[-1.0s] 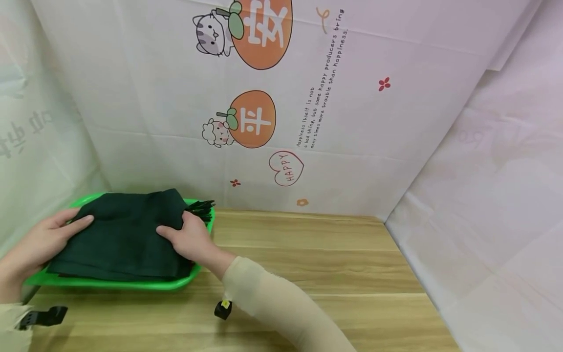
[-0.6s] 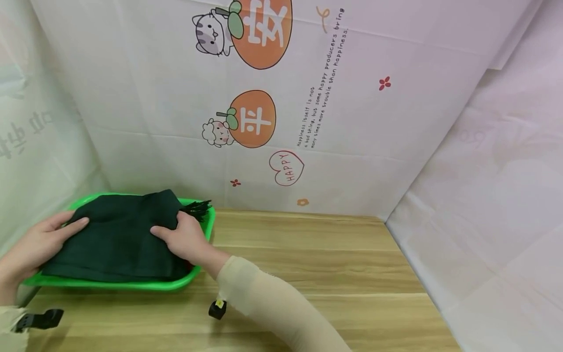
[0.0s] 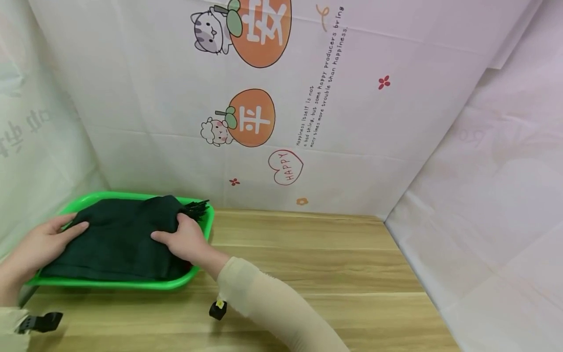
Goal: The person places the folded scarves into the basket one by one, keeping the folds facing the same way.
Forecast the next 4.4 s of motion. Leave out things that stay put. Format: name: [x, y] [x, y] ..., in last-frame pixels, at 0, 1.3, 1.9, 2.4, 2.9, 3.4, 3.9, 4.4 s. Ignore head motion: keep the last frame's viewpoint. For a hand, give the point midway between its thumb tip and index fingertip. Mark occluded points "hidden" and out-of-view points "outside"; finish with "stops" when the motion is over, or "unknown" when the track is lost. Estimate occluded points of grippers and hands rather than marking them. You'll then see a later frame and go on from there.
folded dark green scarf: [120, 239] [133, 239] stops
left hand: [81, 215] [133, 230] [127, 241] [128, 243] [129, 244] [130, 245] [129, 246] [123, 245]
right hand: [170, 222] [157, 222] [149, 238] [156, 244] [159, 247] [162, 249] [162, 251] [165, 252]

